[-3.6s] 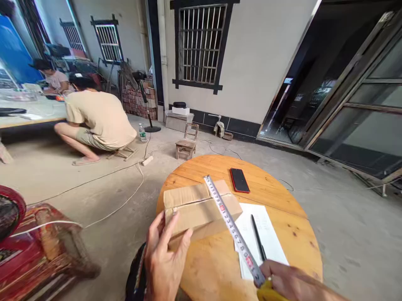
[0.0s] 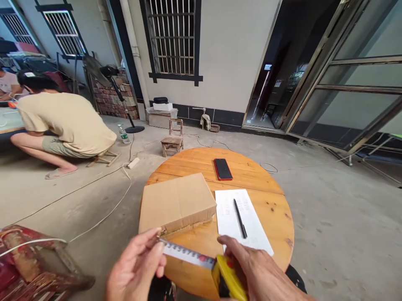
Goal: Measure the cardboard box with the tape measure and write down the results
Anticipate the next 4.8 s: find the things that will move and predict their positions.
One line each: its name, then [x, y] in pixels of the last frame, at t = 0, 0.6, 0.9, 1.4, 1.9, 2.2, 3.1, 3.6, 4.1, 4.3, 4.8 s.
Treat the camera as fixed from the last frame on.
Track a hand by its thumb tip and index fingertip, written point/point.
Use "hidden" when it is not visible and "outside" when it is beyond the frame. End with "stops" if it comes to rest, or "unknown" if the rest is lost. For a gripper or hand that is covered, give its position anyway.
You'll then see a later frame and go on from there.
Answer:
yellow tape measure: [229, 278] [171, 198] [168, 184] stops
black pen: [240, 218] [240, 218] [240, 218] [287, 207] [306, 242] [266, 222] [251, 220] stops
white paper sheets: [241, 221] [241, 221] [241, 221] [244, 220] [240, 230] [239, 229] [235, 229] stops
left hand: [161, 243]/[160, 232] [158, 228]/[156, 213] [159, 217]/[146, 201] [234, 255]/[242, 241] [236, 268]/[244, 248] [232, 243]/[238, 237] [231, 239]/[234, 231] [231, 238]/[234, 229] [232, 237]/[235, 231] [231, 238]/[235, 232] [231, 238]/[234, 228]
right hand: [214, 293]/[213, 244] [178, 202]/[181, 188] [250, 211]/[241, 212] [275, 212]/[270, 212] [281, 233]/[277, 240] [250, 219]/[247, 225] [238, 217]/[236, 222] stops

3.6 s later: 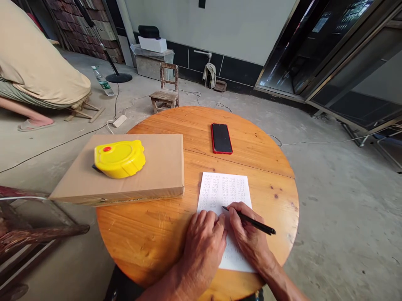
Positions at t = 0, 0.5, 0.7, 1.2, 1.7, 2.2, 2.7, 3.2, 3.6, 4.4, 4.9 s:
black pen: [249, 220] [249, 221] [250, 221] [252, 219] [250, 220] [251, 219] [254, 219] [252, 218] [253, 219] [255, 218] [259, 218]
right hand: [231, 209]/[227, 214] [230, 210]/[226, 216] [231, 211]/[227, 216] [233, 209]/[228, 215] [231, 210]/[227, 215] [232, 209]/[228, 214] [235, 208]/[230, 214] [233, 209]/[229, 213] [234, 209]/[229, 215] [236, 208]/[231, 213] [240, 208]/[235, 213]

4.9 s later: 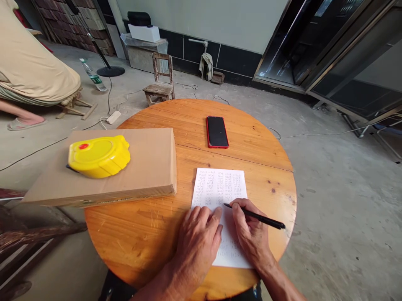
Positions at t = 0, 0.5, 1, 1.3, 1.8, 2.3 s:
black pen: [255, 215] [252, 213] [252, 214] [262, 217] [229, 205] [231, 202]
left hand: [216, 224]/[223, 212] [216, 224]/[222, 212] [216, 224]/[222, 212] [215, 224]/[222, 213] [206, 248]/[216, 234] [198, 264]/[211, 246]
right hand: [235, 205]/[231, 209] [233, 204]/[228, 208] [233, 204]/[229, 209] [240, 202]/[235, 204] [236, 201]/[221, 190] [252, 241]/[239, 227]

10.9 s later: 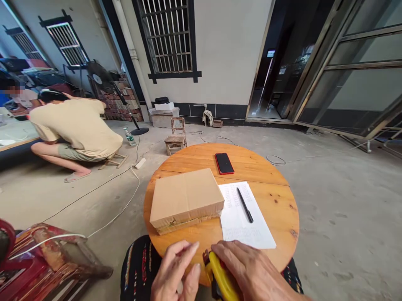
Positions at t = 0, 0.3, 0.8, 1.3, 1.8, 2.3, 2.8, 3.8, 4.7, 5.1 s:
yellow tape measure: [221, 278] [187, 192] [170, 183] stops
black pen: [245, 205] [245, 205] [245, 205] [286, 210] [329, 235] [309, 228] [284, 216] [273, 199] [252, 195] [250, 196]
white paper sheets: [244, 214] [244, 214] [244, 214] [241, 214] [238, 217] [237, 222] stops
left hand: [188, 260]/[194, 243] [177, 229]/[176, 209] [160, 209]/[162, 196] [237, 257]/[247, 236] [242, 258]/[247, 238] [243, 256]/[244, 238] [235, 252]/[244, 239] [237, 228]/[246, 226] stops
right hand: [217, 292]/[207, 258] [187, 207]/[180, 188] [246, 195]/[245, 200] [281, 219]/[269, 214] [315, 243]/[304, 239] [299, 230]/[292, 231] [268, 220]/[261, 216] [259, 207]/[256, 212] [246, 204]/[245, 212] [245, 205]/[244, 212]

